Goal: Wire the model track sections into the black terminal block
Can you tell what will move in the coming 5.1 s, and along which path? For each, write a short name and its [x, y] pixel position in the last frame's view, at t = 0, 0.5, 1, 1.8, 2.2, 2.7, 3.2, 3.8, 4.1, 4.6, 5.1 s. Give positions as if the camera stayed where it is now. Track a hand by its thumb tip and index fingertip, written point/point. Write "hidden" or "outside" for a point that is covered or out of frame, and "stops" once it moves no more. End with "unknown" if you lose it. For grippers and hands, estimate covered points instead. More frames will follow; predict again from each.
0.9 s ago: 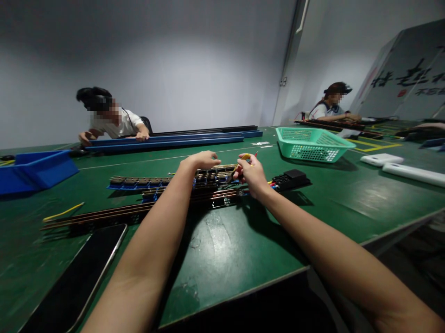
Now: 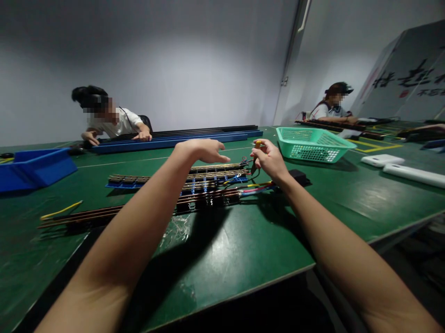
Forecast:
yellow-handled pliers: [256, 154] [241, 169] [264, 148] [249, 164] [256, 154] [260, 142] [265, 162] [287, 193] [265, 204] [280, 201] [260, 203]
black terminal block with colored wires: [298, 178] [298, 178] [298, 178] [298, 178] [298, 178] [298, 178] [298, 178] [298, 178] [298, 178] [298, 178] [289, 162]
left hand: [229, 162]/[225, 153] [205, 172]/[200, 161] [206, 178]/[205, 168] [213, 180]/[208, 169] [217, 178]/[212, 168] [235, 169]/[221, 164] [231, 170]/[221, 167] stops
right hand: [251, 150]/[252, 145] [237, 172]/[235, 172] [262, 142]/[264, 138] [243, 162]/[244, 162] [250, 150]/[251, 147] [252, 146]/[255, 130] [259, 168]/[260, 155] [278, 197]/[278, 179] [260, 213]/[255, 198] [274, 209]/[278, 187] [256, 225]/[241, 221]

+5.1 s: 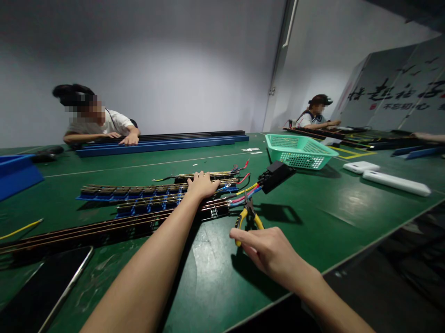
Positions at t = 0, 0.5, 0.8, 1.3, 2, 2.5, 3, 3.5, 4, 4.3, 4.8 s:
yellow-handled pliers: [249, 217] [266, 219] [262, 228] [238, 190] [225, 195] [251, 168] [250, 165] [246, 166] [251, 166] [258, 159] [273, 204]
black terminal block with colored wires: [276, 176] [285, 190] stops
left hand: [219, 180]/[210, 175] [219, 180]/[210, 175] [217, 179]/[209, 175] [208, 174]/[209, 180] [209, 177]/[209, 179] [213, 177]/[210, 178] [213, 178]/[209, 178] [213, 178]/[209, 177] [214, 178]/[210, 180] [213, 178]/[211, 181] [218, 175]/[208, 180]
right hand: [244, 243]/[228, 239] [264, 197]/[265, 211] [250, 225]/[249, 228] [245, 171]/[233, 185] [209, 192]/[211, 200] [245, 149]/[244, 160] [239, 153]/[241, 166] [243, 151]/[239, 160] [252, 150]/[244, 159] [255, 145]/[253, 151] [273, 210]/[266, 192]

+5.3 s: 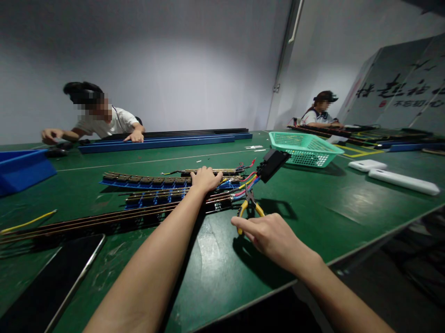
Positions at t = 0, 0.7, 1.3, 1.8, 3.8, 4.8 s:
yellow-handled pliers: [250, 207] [261, 213] [232, 177] [227, 180] hidden [267, 184]
black terminal block with colored wires: [273, 164] [281, 181] [281, 181] [281, 181] [281, 181] hidden
left hand: [221, 172]/[212, 174] [219, 174]/[212, 172] [209, 170]/[210, 176] stops
right hand: [246, 229]/[233, 227] [249, 214]/[250, 216] [222, 158]/[221, 172] [212, 178]/[214, 186] unknown

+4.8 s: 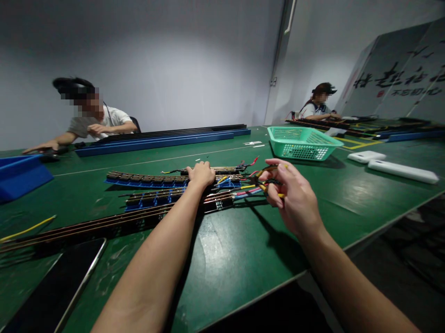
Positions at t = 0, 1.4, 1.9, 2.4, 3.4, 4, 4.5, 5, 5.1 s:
yellow-handled pliers: [268, 180] [255, 214] [264, 211] [254, 202] [241, 158] [250, 160] [235, 171] [256, 159] [258, 159]
black terminal block with colored wires: hidden [285, 176] [299, 185] stops
right hand: [276, 162]/[267, 163] [243, 220]/[248, 221] [259, 202]/[258, 209] [254, 206]/[242, 198] [234, 143]/[231, 149] [248, 143]/[245, 154] [231, 169]/[235, 179] [261, 138]/[250, 151] [265, 136]/[255, 149]

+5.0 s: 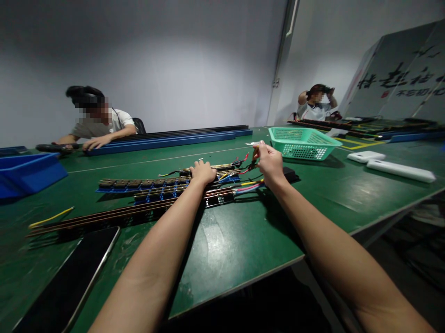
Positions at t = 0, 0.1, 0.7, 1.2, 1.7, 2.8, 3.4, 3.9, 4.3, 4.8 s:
yellow-handled pliers: [255, 157] [257, 157] [261, 147] [249, 158] [247, 160] [266, 194] [264, 203] [250, 205] [265, 205] [254, 219]
black terminal block with colored wires: [290, 175] [290, 175] [290, 175] [290, 175] [290, 175] [290, 175] [290, 175] [279, 164] [282, 175] [283, 177]
right hand: [259, 138]/[250, 149] [263, 136]/[254, 148] [257, 139]/[259, 139] [243, 152]/[245, 152] [239, 156]/[242, 157] [258, 198]/[257, 186] [258, 215]/[261, 198] [247, 219]/[236, 216] [260, 193]/[262, 205] [240, 230]/[242, 226]

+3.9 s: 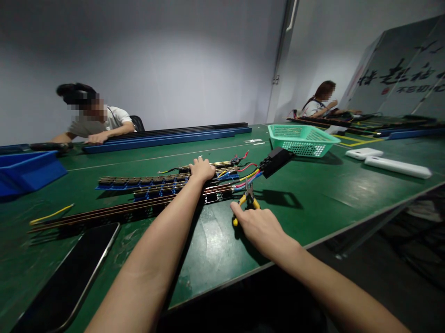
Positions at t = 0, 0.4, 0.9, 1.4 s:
yellow-handled pliers: [248, 202] [262, 201] [251, 215] [232, 172]
black terminal block with colored wires: [276, 161] [279, 171] stops
right hand: [245, 215]/[234, 212] [257, 190]/[259, 201] [237, 225]/[240, 221] [226, 161]/[224, 168]

